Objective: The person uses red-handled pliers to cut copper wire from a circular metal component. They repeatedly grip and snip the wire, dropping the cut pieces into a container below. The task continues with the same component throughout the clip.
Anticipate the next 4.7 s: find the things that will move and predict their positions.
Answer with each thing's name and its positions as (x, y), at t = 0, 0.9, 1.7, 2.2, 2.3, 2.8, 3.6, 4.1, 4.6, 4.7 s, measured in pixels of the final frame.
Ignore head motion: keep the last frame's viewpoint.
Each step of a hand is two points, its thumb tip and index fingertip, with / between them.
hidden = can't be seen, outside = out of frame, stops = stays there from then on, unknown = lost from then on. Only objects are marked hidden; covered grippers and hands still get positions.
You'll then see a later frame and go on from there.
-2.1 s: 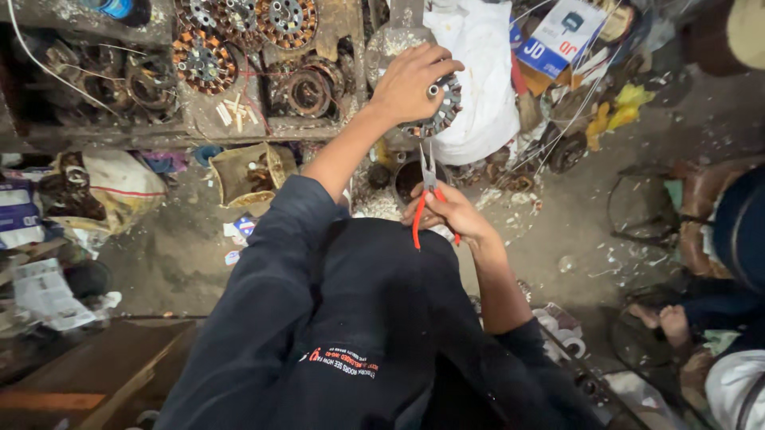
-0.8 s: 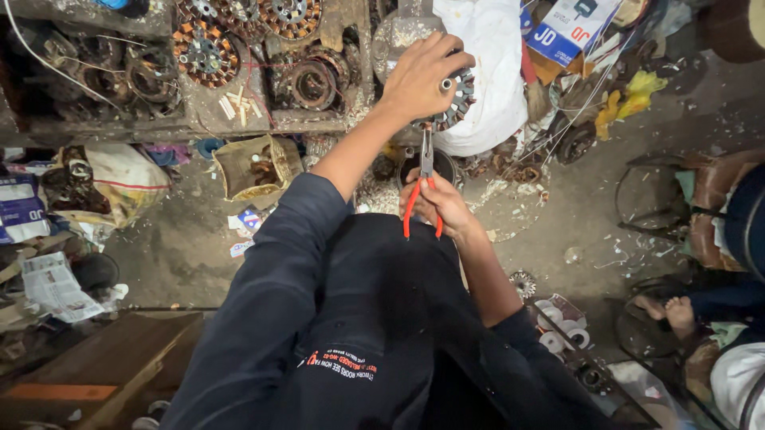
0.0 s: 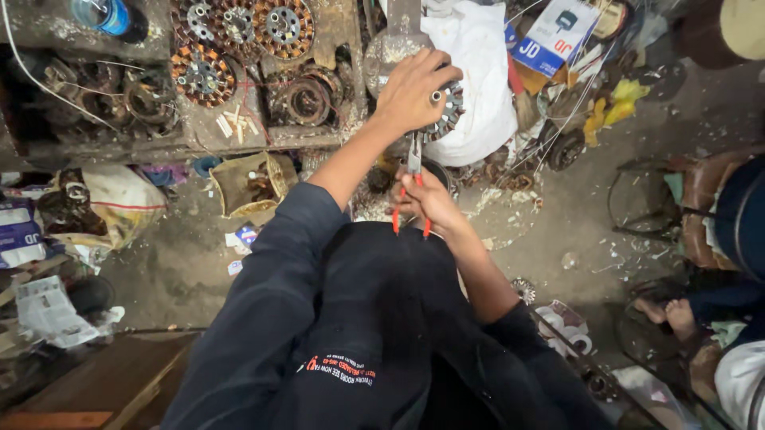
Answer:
red-handled pliers: (414, 179) (492, 203) (470, 144) (458, 149) (454, 148) (460, 144) (477, 205) (448, 194) (444, 188) (444, 186)
round metal stator with copper windings: (432, 105) (430, 101) (415, 132) (414, 118) (413, 111) (411, 106) (417, 116) stops
left hand: (440, 95)/(457, 76) (438, 104)/(434, 85) (369, 110)/(391, 108) (413, 90)/(411, 92) (421, 90)/(408, 90) (401, 66)/(392, 74) (444, 84)/(429, 69) (427, 62)/(411, 46) (447, 73)/(434, 66) (446, 74)/(434, 67)
right hand: (403, 176)/(402, 178) (482, 193)/(482, 190) (443, 141)/(452, 128) (430, 143)/(445, 130) (431, 144)/(445, 131) (436, 140)/(446, 125) (472, 202)/(469, 196) (444, 197)/(448, 181) (441, 190)/(446, 175) (442, 190)/(447, 176)

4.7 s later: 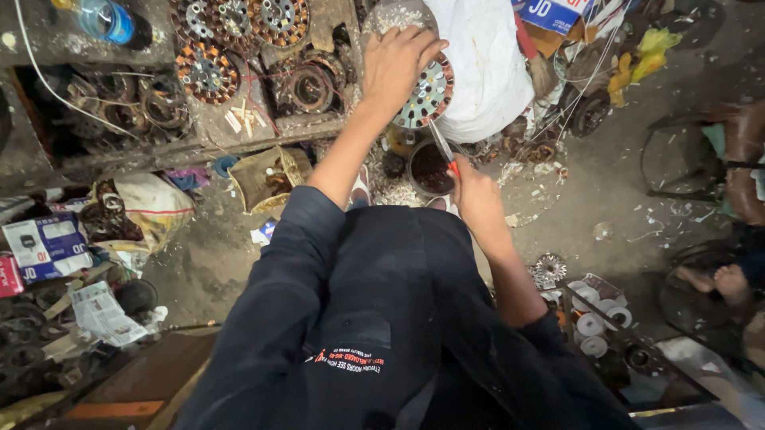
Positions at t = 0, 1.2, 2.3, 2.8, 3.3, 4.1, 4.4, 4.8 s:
red-handled pliers: (452, 166) (436, 164) (458, 148) (448, 149) (439, 149) (460, 180) (441, 147) (456, 167)
round metal stator with copper windings: (420, 90) (419, 85) (419, 84) (419, 87) (418, 86) (411, 83) stops
left hand: (442, 46)/(430, 41) (439, 40)/(426, 36) (435, 44)/(426, 41) (436, 45)/(425, 41) (438, 44)/(422, 43) (385, 82)/(371, 68) (378, 87)/(369, 75) (381, 73)/(374, 70)
right hand: (450, 171)/(454, 155) (437, 166)/(427, 164) (454, 144)/(456, 132) (443, 146)/(446, 131) (444, 157)/(441, 141) (449, 173)/(453, 164) (428, 144)/(432, 138) (448, 163)/(451, 165)

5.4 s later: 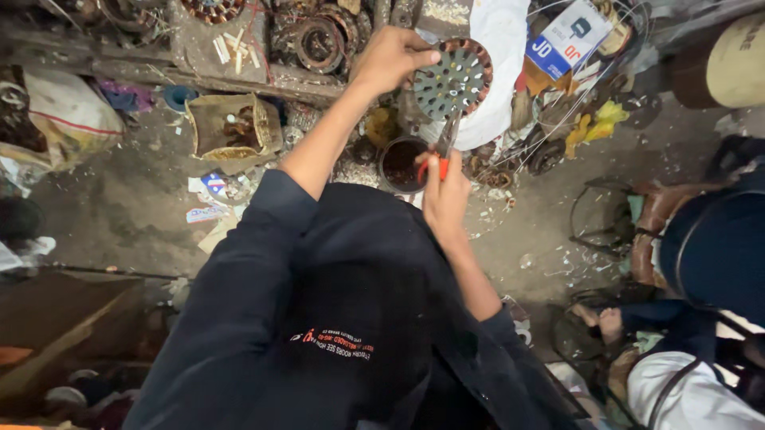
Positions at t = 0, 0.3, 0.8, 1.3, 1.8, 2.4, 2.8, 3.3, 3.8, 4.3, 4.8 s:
red-handled pliers: (441, 162) (424, 140) (442, 183) (440, 174) (436, 166) (427, 162) (426, 165) (429, 165) (416, 153) (415, 155) (422, 154)
left hand: (438, 57)/(428, 47) (435, 59)/(425, 45) (438, 46)/(433, 41) (438, 48)/(431, 40) (480, 55)/(467, 34) (469, 56)/(459, 38) (473, 55)/(461, 39) (468, 50)/(459, 37) stops
right hand: (432, 154)/(433, 151) (407, 137)/(417, 142) (435, 180)/(441, 177) (434, 173)/(443, 168) (435, 166)/(439, 163) (425, 164)/(415, 165) (427, 165)/(415, 162) (432, 162)/(417, 160) (410, 151)/(406, 149) (411, 145)/(407, 145) (424, 150)/(411, 153)

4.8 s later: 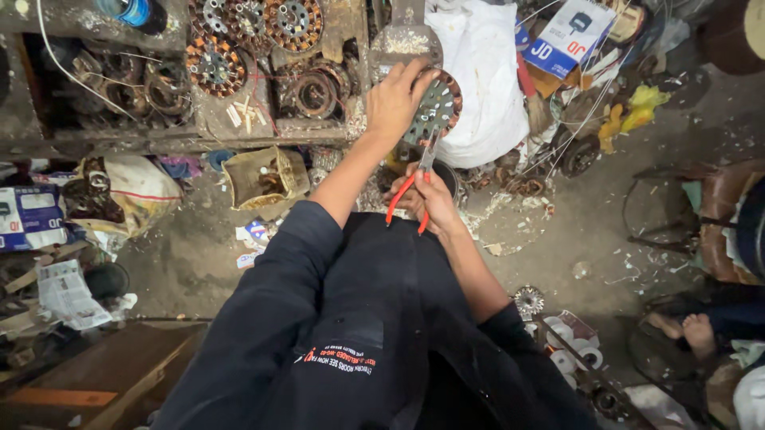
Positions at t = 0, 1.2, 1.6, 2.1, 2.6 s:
red-handled pliers: (421, 176) (433, 179) (433, 183) (440, 191) (464, 220)
right hand: (421, 171)/(411, 177) (421, 172)/(423, 172) (422, 177)/(419, 175) (441, 195)/(444, 185) (455, 224)/(458, 219)

